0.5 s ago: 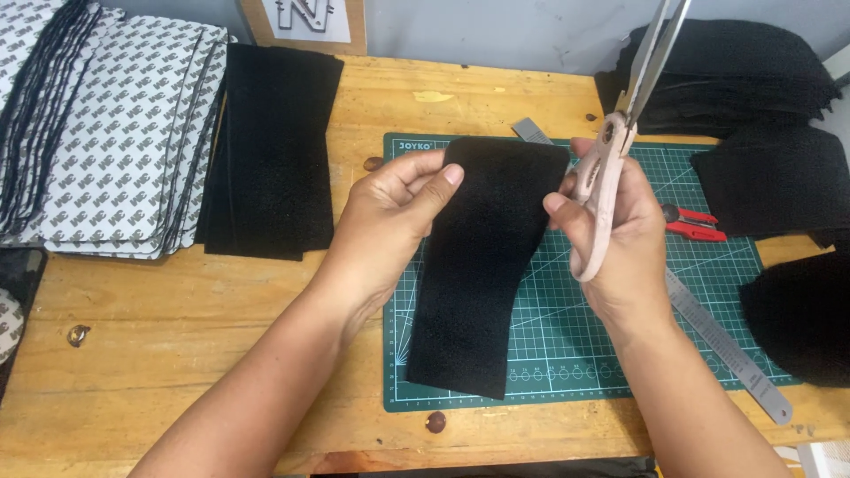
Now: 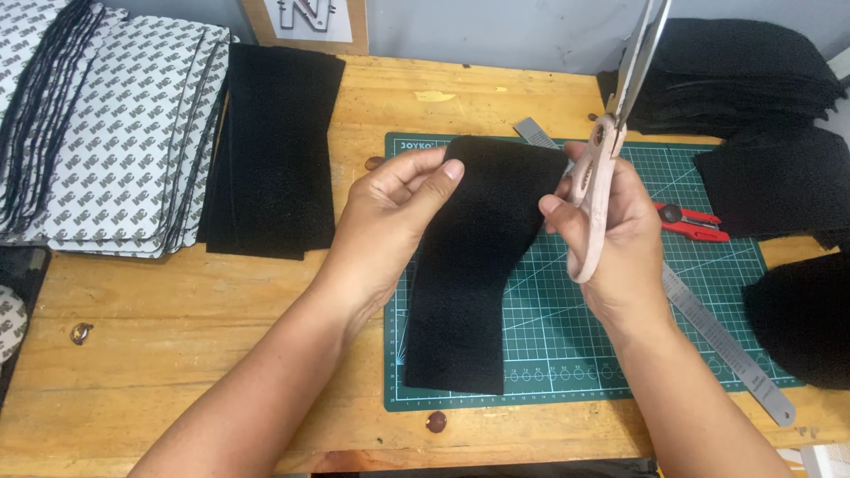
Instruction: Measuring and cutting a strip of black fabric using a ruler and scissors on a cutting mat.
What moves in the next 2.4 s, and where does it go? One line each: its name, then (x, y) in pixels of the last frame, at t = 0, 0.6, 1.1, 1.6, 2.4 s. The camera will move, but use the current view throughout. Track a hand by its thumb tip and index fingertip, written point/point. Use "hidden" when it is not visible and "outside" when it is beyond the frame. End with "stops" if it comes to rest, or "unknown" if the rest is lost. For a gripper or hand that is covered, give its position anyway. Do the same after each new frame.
black fabric strip: (471, 259) (430, 278) (414, 290) stops
pink-handled scissors: (612, 130) (511, 186) (508, 202) (502, 209) (499, 211)
left hand: (455, 171)/(457, 153) (450, 164)/(451, 167) (464, 179)/(475, 173) (469, 186)/(472, 192) (466, 187)/(466, 203)
right hand: (544, 202)/(569, 149) (482, 248)/(493, 205) (495, 259)/(480, 210) (494, 271)/(481, 224) (492, 266)/(481, 224)

